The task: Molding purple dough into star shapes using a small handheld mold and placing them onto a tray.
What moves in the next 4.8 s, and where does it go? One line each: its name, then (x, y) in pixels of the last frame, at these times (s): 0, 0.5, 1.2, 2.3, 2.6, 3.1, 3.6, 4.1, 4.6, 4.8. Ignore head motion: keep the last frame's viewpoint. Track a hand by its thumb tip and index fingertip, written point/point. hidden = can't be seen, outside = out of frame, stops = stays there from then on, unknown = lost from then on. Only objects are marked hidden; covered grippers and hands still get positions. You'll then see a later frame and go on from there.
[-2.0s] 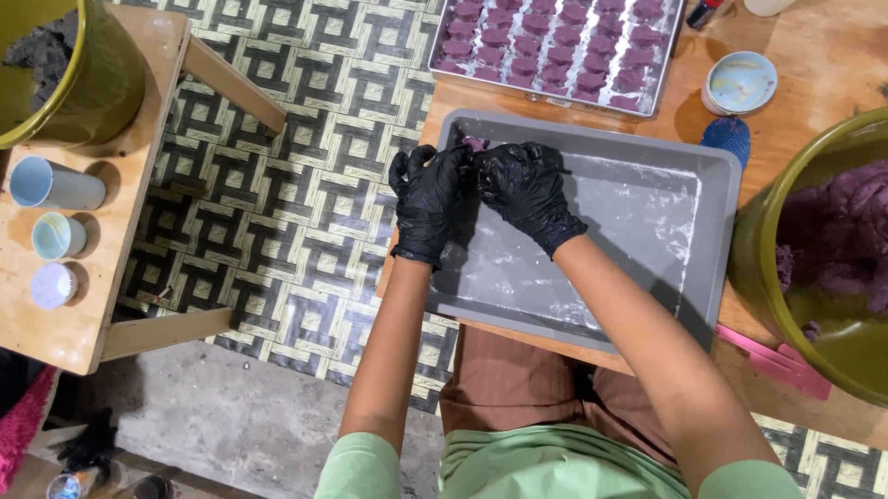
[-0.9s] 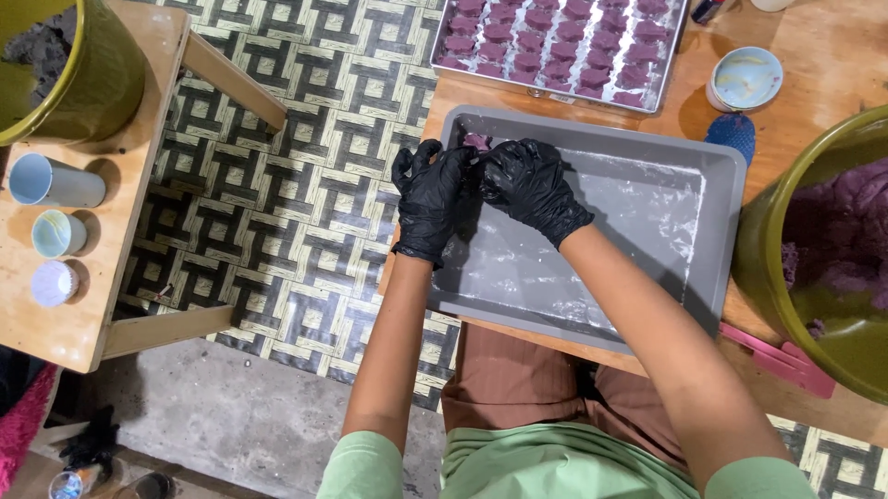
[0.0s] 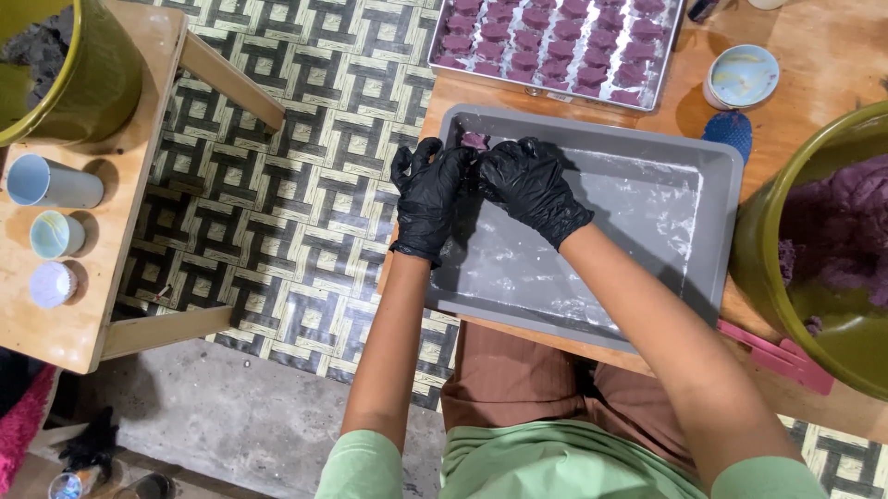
small metal star cutter: hidden hidden (443, 147) (444, 144) (511, 184) (641, 262) (694, 300) stops
handful of purple dough: hidden hidden hidden hidden hidden hidden hidden hidden (829, 296) (802, 272)
left hand: (460, 173)/(469, 147) (464, 172)/(469, 153) (449, 160)/(426, 133) (443, 152)/(417, 127) (455, 170)/(439, 136) (648, 273)/(653, 245) (685, 308)/(692, 281) (693, 313)/(700, 286) (697, 311)/(694, 280) (696, 310)/(692, 280)
right hand: (479, 184)/(490, 170) (478, 175)/(489, 172) (479, 187)/(490, 155) (481, 177)/(505, 130) (633, 237)/(691, 171) (825, 295)/(807, 243) (762, 311)/(767, 280) (782, 303)/(772, 275) (818, 294)/(797, 267) (781, 288)/(766, 253)

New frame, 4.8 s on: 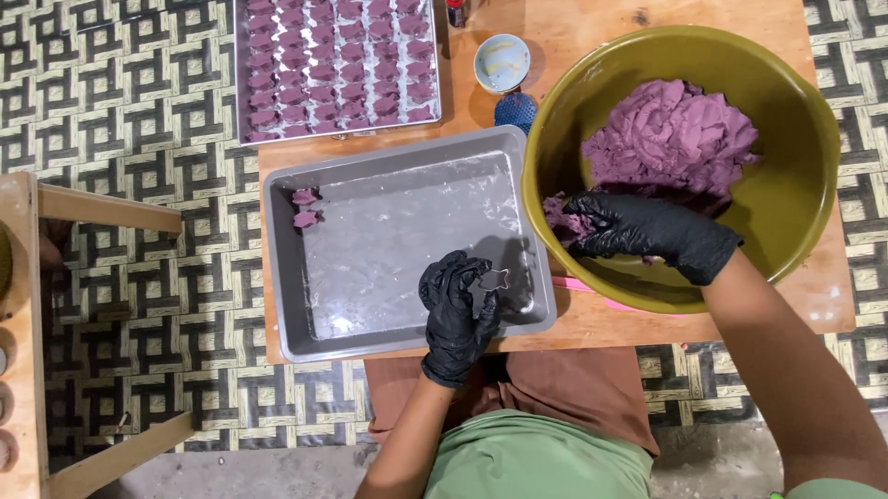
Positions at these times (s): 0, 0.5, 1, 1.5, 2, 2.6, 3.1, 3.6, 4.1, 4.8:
handful of purple dough: (572, 222) (590, 190) (602, 192) (622, 163) (695, 206) (720, 190) (703, 223) (706, 228) (658, 182) (663, 197)
left hand: (497, 288)/(481, 263) (486, 292)/(479, 267) (484, 294)/(478, 268) (483, 295)/(477, 268) (479, 298)/(473, 272) (478, 296)/(474, 270) (480, 293)/(476, 267) (479, 294)/(476, 267) (487, 292)/(475, 268) (480, 295)/(478, 268)
right hand: (558, 242)/(543, 214) (591, 210)/(583, 171) (584, 203)/(589, 200) (636, 144)/(617, 128) (716, 142)/(688, 140) (758, 187)/(740, 142) (766, 200)/(722, 163) (761, 203)/(733, 172) (686, 189)/(682, 163) (718, 198)/(686, 158)

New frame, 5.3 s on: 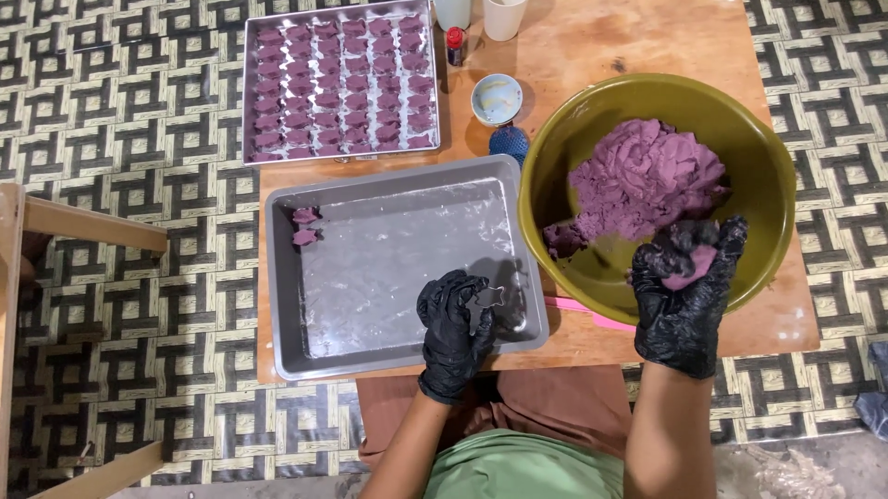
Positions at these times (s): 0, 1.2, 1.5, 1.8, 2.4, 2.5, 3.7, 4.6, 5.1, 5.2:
small metal star cutter: (490, 297) (489, 295) (488, 295) (489, 295) (489, 296) (490, 295) (622, 242) (652, 227) hidden hidden
handful of purple dough: (688, 265) (652, 217) (653, 218) (657, 222) (661, 213) (659, 209) (651, 218) (664, 217) stops
left hand: (482, 308)/(480, 282) (489, 303)/(478, 279) (488, 306)/(480, 280) (488, 305)/(480, 279) (489, 306)/(480, 280) (490, 306)/(481, 280) (627, 260)/(629, 225) (659, 244)/(669, 202) (667, 243)/(659, 188) (663, 239)/(655, 192)
right hand: (732, 224)/(707, 220) (681, 215)/(679, 198) (680, 210)/(687, 199) (665, 212)/(684, 199) (635, 217)/(664, 187) (643, 215)/(674, 186) (671, 211)/(689, 186) (685, 221)/(685, 196) (694, 220)/(683, 195) (696, 216)/(683, 191)

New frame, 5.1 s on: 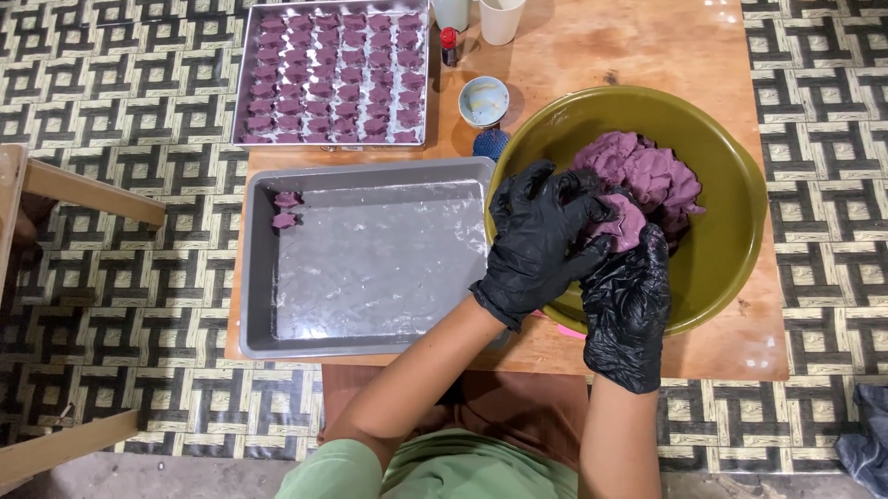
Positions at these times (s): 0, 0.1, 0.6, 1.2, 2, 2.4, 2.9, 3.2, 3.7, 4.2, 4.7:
small metal star cutter: hidden hidden hidden hidden hidden hidden hidden hidden hidden (578, 232) (539, 203)
handful of purple dough: (620, 222) (620, 222) (619, 220) (620, 220) (619, 217) (617, 215) (606, 221) (598, 223) (593, 228) (597, 227) (589, 227)
left hand: (612, 245)/(607, 189) (609, 242)/(605, 194) (614, 233)/(604, 192) (610, 237)/(604, 207) (620, 250)/(602, 178) (610, 235)/(595, 195) (604, 239)/(593, 180) (596, 242)/(581, 182) (593, 253)/(584, 187) (589, 248)/(582, 196) (540, 210)/(540, 165)
right hand: (646, 226)/(641, 202) (648, 222)/(641, 198) (659, 225)/(640, 198) (667, 223)/(637, 195) (659, 220)/(640, 201) (626, 272)/(617, 257) (632, 222)/(627, 211) (623, 222)/(621, 215) (620, 226)/(609, 214) (617, 223)/(601, 198) (629, 219)/(611, 193)

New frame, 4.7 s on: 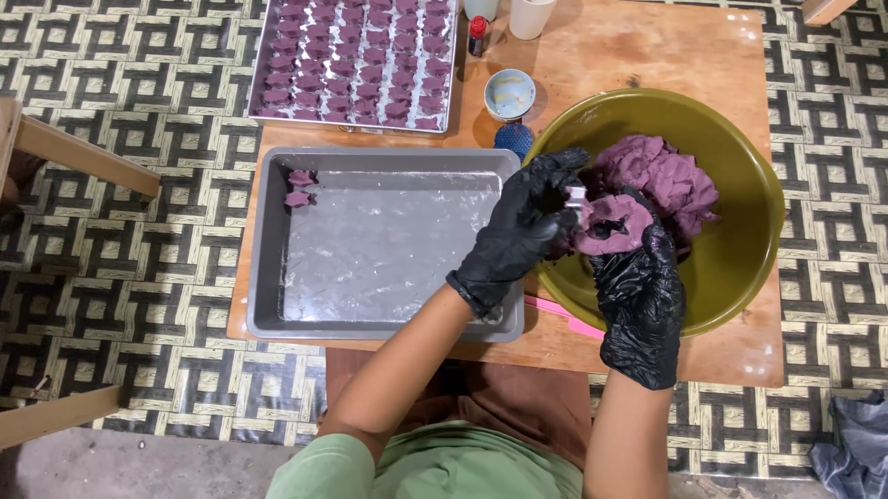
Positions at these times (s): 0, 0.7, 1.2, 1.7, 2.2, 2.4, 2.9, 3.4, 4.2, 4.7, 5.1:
small metal star cutter: (574, 197) (547, 210) (602, 186) (593, 176) (604, 182) (605, 174) (599, 169) stops
handful of purple dough: (613, 226) (738, 164) hidden hidden hidden hidden hidden hidden hidden hidden hidden
purple dough star: (573, 198) (547, 210) (602, 186) (590, 174) (604, 180) (605, 174) (599, 167) (603, 170) (598, 172) (603, 177) (598, 171)
left hand: (576, 204)/(579, 159) (543, 211)/(549, 188) (594, 180)/(607, 158) (592, 182)/(597, 172) (604, 177)/(606, 170) (590, 171)/(603, 157) (600, 163)/(605, 158) (599, 167)/(604, 162) (603, 175)/(606, 169) (595, 179)/(598, 163) (595, 171)/(597, 160)
right hand: (656, 219)/(638, 194) (691, 184)/(760, 156) (617, 238)/(660, 174) (564, 226)/(617, 167) (592, 200)/(645, 150) (592, 189)/(657, 143) (572, 202)/(636, 150) (562, 230)/(623, 177) (563, 211)/(612, 160) (578, 202)/(623, 149) (585, 203)/(633, 160)

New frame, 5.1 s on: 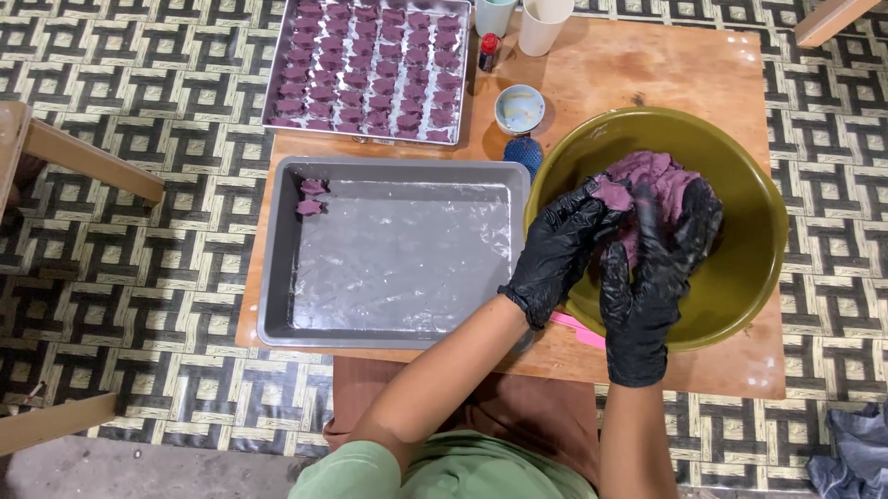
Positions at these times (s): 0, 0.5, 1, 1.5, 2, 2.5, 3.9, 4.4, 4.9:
small metal star cutter: (610, 194) (606, 189) (600, 222) (531, 277) (423, 307) (337, 292) hidden hidden hidden
purple dough star: (610, 193) (606, 188) (602, 230) (535, 288) (423, 324) (354, 284) (287, 223) hidden hidden
left hand: (609, 193)/(609, 182) (605, 192)/(606, 179) (590, 220)/(599, 205) (529, 277)/(548, 248) (419, 308)/(434, 293) (312, 291)/(326, 266) (305, 226)/(287, 194) stops
right hand: (599, 224)/(647, 184) (597, 226)/(655, 185) (615, 241)/(641, 206) (545, 289)/(536, 256) (435, 330)/(416, 293) (358, 302)/(357, 269) (297, 228)/(290, 217) (303, 225)/(304, 216) (315, 228)/(315, 216)

